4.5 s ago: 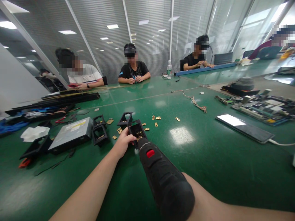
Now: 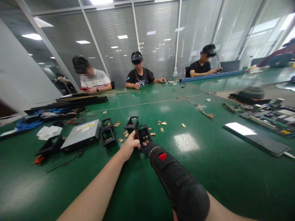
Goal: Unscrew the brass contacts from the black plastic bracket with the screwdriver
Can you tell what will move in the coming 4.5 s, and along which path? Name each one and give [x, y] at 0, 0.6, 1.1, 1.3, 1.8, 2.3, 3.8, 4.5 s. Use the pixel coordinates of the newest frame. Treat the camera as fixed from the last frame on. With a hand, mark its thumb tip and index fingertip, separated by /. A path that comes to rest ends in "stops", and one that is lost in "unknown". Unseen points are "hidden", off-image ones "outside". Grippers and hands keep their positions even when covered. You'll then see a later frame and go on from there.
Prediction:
right hand: [173, 185]/[162, 181] [138, 146]/[137, 136] [150, 156]/[147, 155] [169, 189]/[161, 187] [169, 198]/[163, 195] [169, 200]/[161, 193] [165, 206]/[158, 198] [158, 202]/[154, 195]

